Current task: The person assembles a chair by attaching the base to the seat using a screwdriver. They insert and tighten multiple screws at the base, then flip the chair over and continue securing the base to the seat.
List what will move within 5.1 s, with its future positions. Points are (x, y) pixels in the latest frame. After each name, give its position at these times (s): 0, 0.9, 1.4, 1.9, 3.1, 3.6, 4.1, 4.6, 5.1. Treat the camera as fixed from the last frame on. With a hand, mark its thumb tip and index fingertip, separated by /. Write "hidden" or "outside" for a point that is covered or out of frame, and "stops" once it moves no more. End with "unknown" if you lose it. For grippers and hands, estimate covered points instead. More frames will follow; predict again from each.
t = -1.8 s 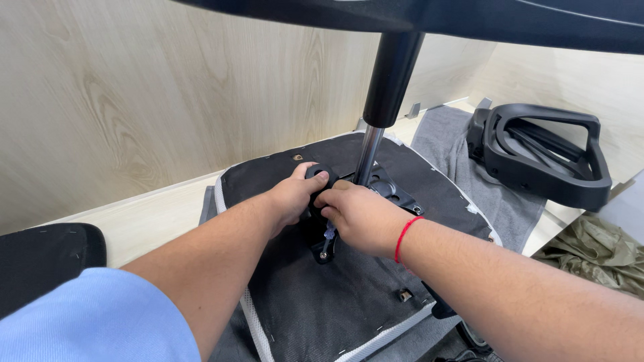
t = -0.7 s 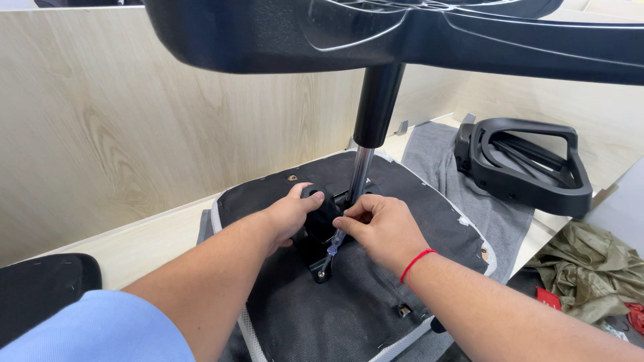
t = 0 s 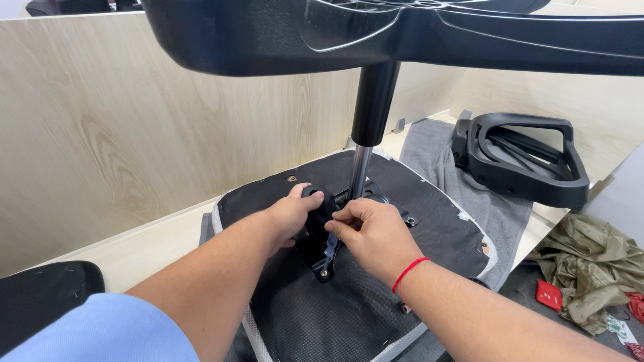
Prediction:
right hand: (331, 227)/(336, 223) (328, 232)/(331, 225) (322, 232)/(329, 230) (330, 226)/(337, 222) (329, 226)/(343, 229) (320, 229)/(336, 230) stops

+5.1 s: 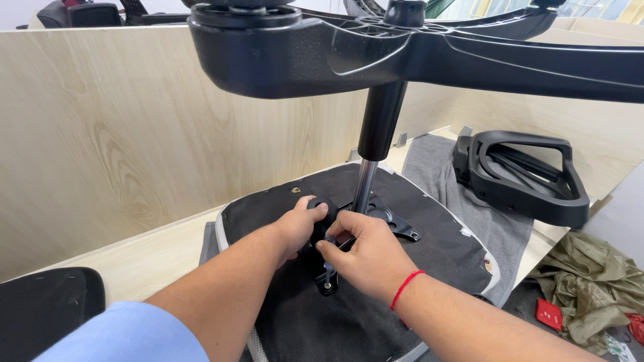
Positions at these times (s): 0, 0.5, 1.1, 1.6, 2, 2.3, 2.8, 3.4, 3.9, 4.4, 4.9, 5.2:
left hand: (325, 204)/(313, 197) (325, 205)/(313, 197) (324, 204)/(312, 196) (324, 204)/(312, 196) (323, 204)/(312, 196) (324, 204)/(312, 196) (326, 204)/(315, 197) (325, 203)/(330, 192) (320, 235)/(322, 200) (320, 239)/(321, 198) stops
right hand: (326, 246)/(334, 245) (332, 239)/(334, 236) (328, 245)/(328, 231) (324, 246)/(330, 243) (326, 244)/(329, 237) (333, 236)/(332, 231) (334, 239)/(336, 235) (330, 249)/(336, 241) (336, 251)/(337, 244) (335, 246)/(335, 242) (334, 237)/(338, 235) (336, 239)/(334, 227)

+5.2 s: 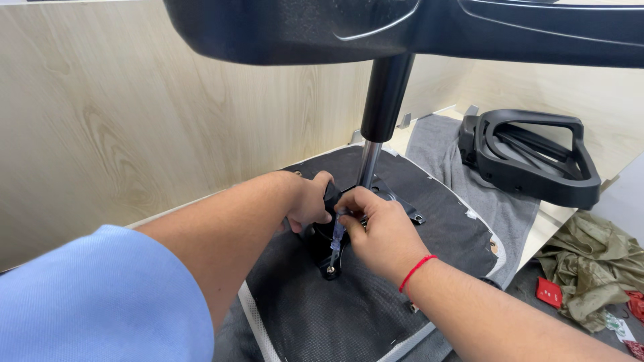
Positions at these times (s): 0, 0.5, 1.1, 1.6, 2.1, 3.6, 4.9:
left hand: (329, 220)/(330, 179) (330, 220)/(329, 178) (326, 221)/(330, 176) (330, 220)/(330, 176) (303, 217)/(330, 178) stops
right hand: (343, 218)/(340, 206) (334, 222)/(332, 218) (337, 223)/(330, 219) (338, 222)/(345, 220) (347, 219)/(347, 218) (336, 226)/(339, 221) (329, 230)/(331, 222)

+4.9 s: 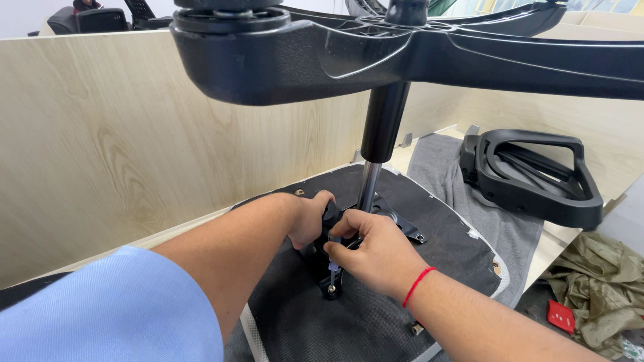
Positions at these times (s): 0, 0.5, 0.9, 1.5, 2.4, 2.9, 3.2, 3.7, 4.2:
right hand: (330, 248)/(332, 241) (344, 235)/(341, 227) (343, 239)/(345, 233) (340, 242)/(340, 236) (334, 247)/(344, 243) (333, 246)/(340, 240) (336, 242)/(334, 236) (336, 243)/(338, 238) (334, 244)/(345, 241)

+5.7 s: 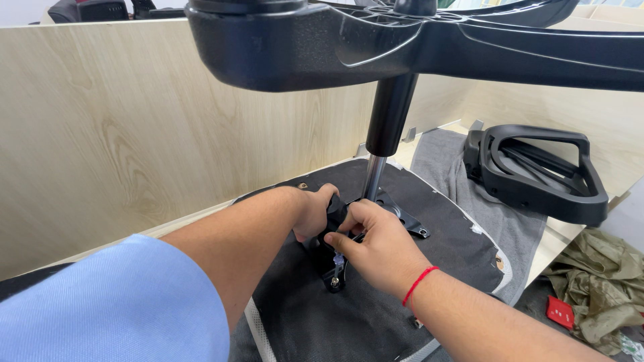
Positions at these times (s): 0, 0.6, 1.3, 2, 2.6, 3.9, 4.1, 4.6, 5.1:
right hand: (330, 241)/(345, 241) (334, 235)/(346, 235) (341, 233)/(340, 223) (334, 234)/(340, 230) (333, 237)/(346, 236) (343, 236)/(345, 231) (342, 238)/(341, 229) (345, 235)/(341, 226) (345, 228)/(341, 221)

